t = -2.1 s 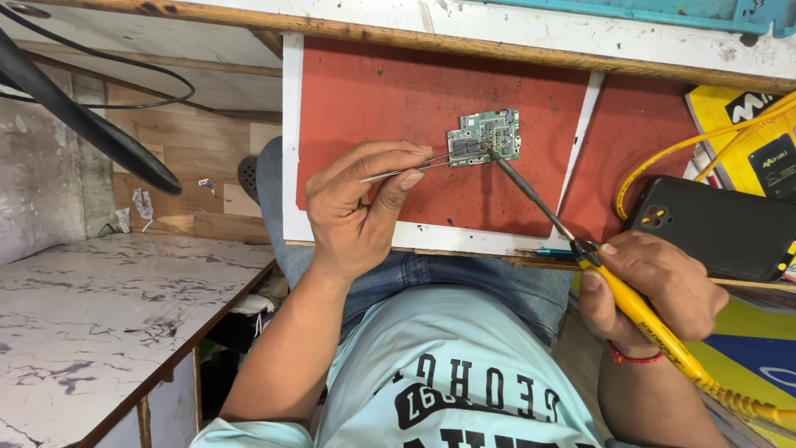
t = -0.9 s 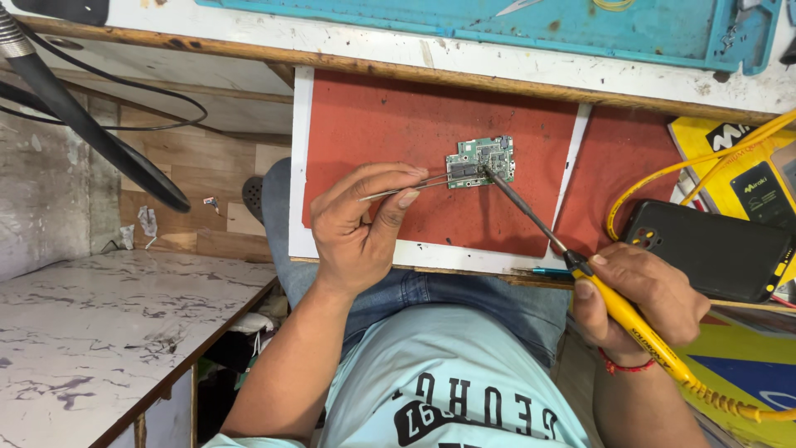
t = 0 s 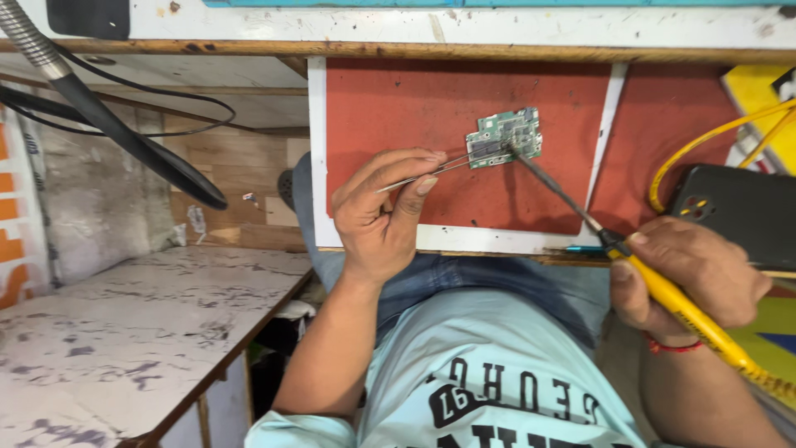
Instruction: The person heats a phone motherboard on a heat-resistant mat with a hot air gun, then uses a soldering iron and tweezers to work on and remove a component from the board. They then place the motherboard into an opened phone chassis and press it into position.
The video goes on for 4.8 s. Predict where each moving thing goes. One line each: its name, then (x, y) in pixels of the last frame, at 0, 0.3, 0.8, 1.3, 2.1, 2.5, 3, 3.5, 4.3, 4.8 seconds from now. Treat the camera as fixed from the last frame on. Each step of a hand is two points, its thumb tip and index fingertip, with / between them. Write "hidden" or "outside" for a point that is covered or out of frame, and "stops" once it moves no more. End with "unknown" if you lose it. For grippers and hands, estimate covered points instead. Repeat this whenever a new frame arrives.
right hand: (623, 253)/(642, 242) (619, 254)/(640, 245) (625, 255)/(645, 247) (632, 267)/(650, 250) (626, 258)/(645, 245) (624, 257)/(643, 244) (627, 256)/(645, 244) (648, 267)/(663, 243) (629, 245)/(643, 235) (626, 246)/(641, 235)

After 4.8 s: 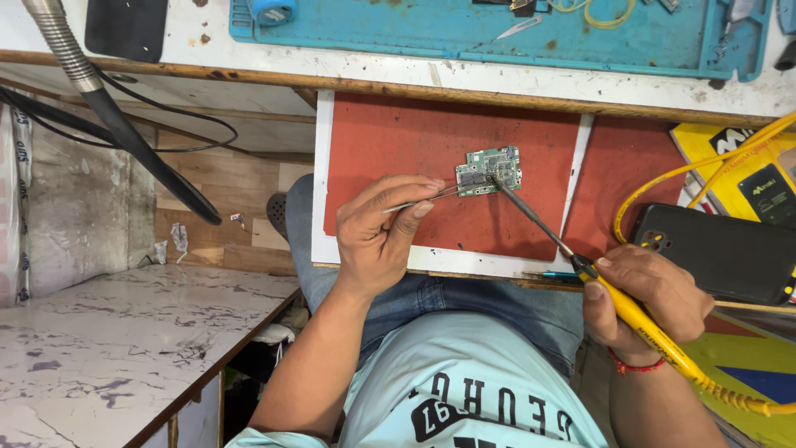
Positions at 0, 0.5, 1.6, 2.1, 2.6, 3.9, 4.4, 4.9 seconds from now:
yellow soldering iron: (606, 290) (585, 279) (580, 278) (596, 278) (606, 277) (621, 291) (620, 303) (607, 294)
metal tweezers: (432, 198) (424, 188) (416, 184) (431, 179) (434, 180) (444, 202) (433, 206) (432, 199)
left hand: (429, 201)/(430, 189) (418, 190)/(423, 180) (410, 188)/(415, 179) (427, 184)/(428, 171) (429, 185)/(430, 172) (439, 206)/(436, 191) (430, 205)/(428, 192) (424, 198)/(425, 185)
right hand: (596, 275)/(609, 266) (576, 264)/(588, 260) (572, 268)/(583, 261) (587, 262)/(598, 257) (598, 262)/(608, 255) (612, 282)/(625, 269) (614, 293)/(623, 279) (598, 285)/(608, 270)

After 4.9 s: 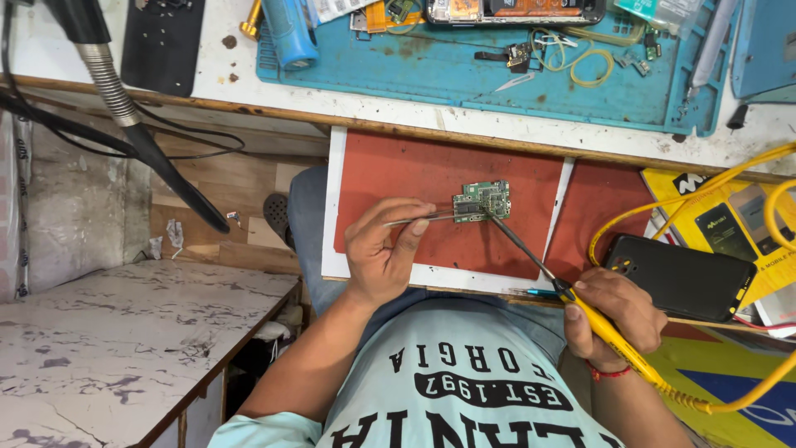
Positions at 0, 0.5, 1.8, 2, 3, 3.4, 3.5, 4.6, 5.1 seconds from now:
yellow soldering iron: (582, 309) (587, 290) (578, 295) (573, 292) (591, 272) (583, 275) (582, 276) (635, 238) (598, 287)
metal tweezers: (429, 218) (438, 200) (510, 145) (536, 118) (534, 101) stops
silver shielded phone motherboard: hidden hidden hidden hidden (375, 431) hidden hidden (470, 80) (430, 155)
left hand: (423, 219)/(424, 207) (428, 199)/(431, 190) (493, 153)/(495, 142) (493, 135)/(507, 125) (254, 368)/(412, 336) unknown
right hand: (575, 300)/(584, 287) (575, 274)/(584, 266) (570, 284)/(577, 273) (566, 284)/(572, 272) (583, 263)/(592, 252) (574, 265)/(585, 256) (573, 266)/(584, 256) (625, 235)/(632, 222) (585, 275)/(596, 267)

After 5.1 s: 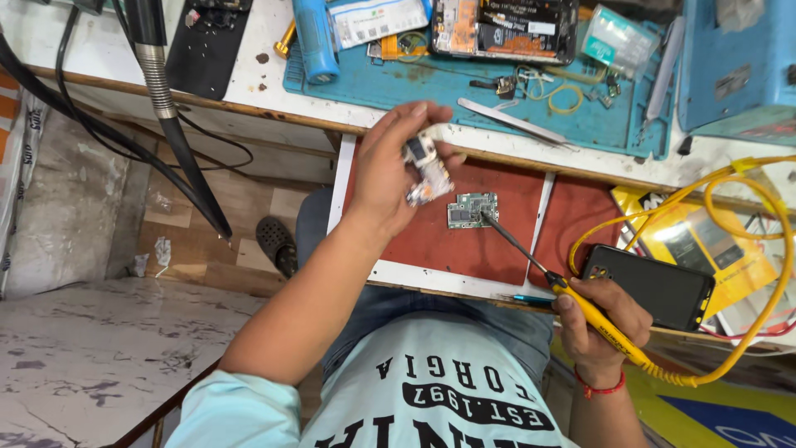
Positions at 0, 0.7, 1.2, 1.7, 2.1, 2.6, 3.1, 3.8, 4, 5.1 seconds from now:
yellow soldering iron: (577, 301) (576, 308) (607, 294) (602, 288) (599, 295) (598, 297) (601, 298) (601, 295) (606, 290) (795, 193)
silver shielded phone motherboard: (427, 169) (421, 222) (449, 202) (458, 188) (424, 296) (378, 322) (376, 327) (396, 306) (415, 215) (403, 216)
small metal shield cover: hidden hidden hidden hidden hidden hidden hidden (353, 312) (379, 215) (372, 217)
left hand: (415, 112)/(429, 109) (422, 173)/(433, 178) (455, 143)/(468, 156) (463, 124)/(476, 131) (385, 202)/(449, 247) (244, 254)/(360, 387) (222, 271)/(353, 400) (292, 190)/(354, 291) (335, 130)/(375, 203) (347, 149)/(373, 205)
right hand: (565, 289)/(575, 283) (565, 295)/(578, 289) (602, 287)/(617, 281) (595, 279)/(610, 276) (590, 284)/(601, 281) (589, 289)/(602, 285) (593, 286)/(604, 283) (593, 285)/(603, 283) (598, 284)/(609, 278) outside/(786, 189)

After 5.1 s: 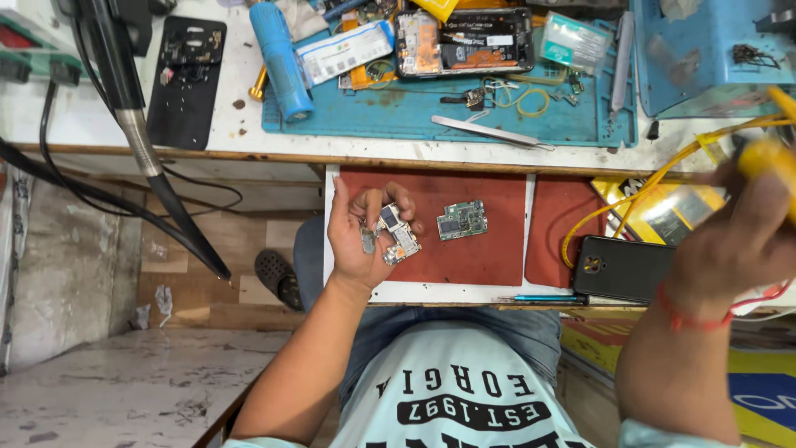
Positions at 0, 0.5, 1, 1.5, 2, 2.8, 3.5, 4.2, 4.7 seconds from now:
yellow soldering iron: (765, 159) outside hidden hidden hidden hidden hidden hidden hidden
silver shielded phone motherboard: (397, 234) (403, 231) (396, 232) (420, 242) (430, 252) (454, 256) (456, 265) (459, 268) (461, 277)
small metal shield cover: (367, 239) (373, 239) (371, 239) (418, 254) (475, 248) (465, 259) (473, 246) (465, 251) (465, 261)
left hand: (333, 177)/(366, 228) (340, 176)/(373, 225) (341, 174)/(366, 226) (376, 189)/(402, 231) (373, 198)/(428, 198) (415, 239)/(450, 222) (449, 267)/(473, 252) (451, 267)/(479, 257) (458, 272)/(476, 273)
right hand: (777, 175)/(756, 156) outside (612, 7)/(633, 4) (422, 269)/(427, 244) (489, 257)/(504, 233) (480, 261)/(476, 255) (484, 255)/(491, 256) (469, 268)/(471, 259) (474, 278)/(474, 269)

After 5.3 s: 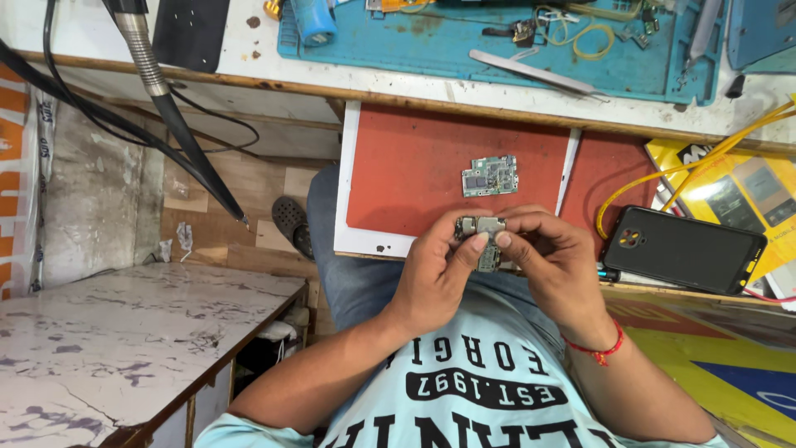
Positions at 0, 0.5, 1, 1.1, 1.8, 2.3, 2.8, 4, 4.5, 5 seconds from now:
green circuit board: (490, 177) (490, 177) (490, 177) (490, 177) (490, 177) (490, 177) (490, 178) (664, 73) (644, 64) (644, 64)
silver shielded phone motherboard: (481, 240) (490, 244) (491, 246) (487, 248) (476, 244) (480, 242) (436, 199) (464, 188) stops
small metal shield cover: (489, 227) (498, 229) (498, 233) (494, 236) (483, 231) (486, 230) (443, 187) hidden hidden hidden
left hand: (482, 238)/(490, 221) (489, 245)/(502, 230) (487, 246)/(504, 236) (487, 243)/(501, 239) (478, 241)/(480, 235) (475, 243)/(474, 228) (436, 196)/(430, 176) (473, 227)/(463, 207) (466, 209)/(459, 191) (466, 204)/(458, 187)
right hand: (504, 240)/(499, 230) (508, 243)/(510, 215) (508, 249)/(514, 219) (516, 249)/(515, 218) (499, 243)/(508, 219) (497, 235)/(511, 219) (491, 203)/(496, 151) (675, 97)/(708, 57) unknown

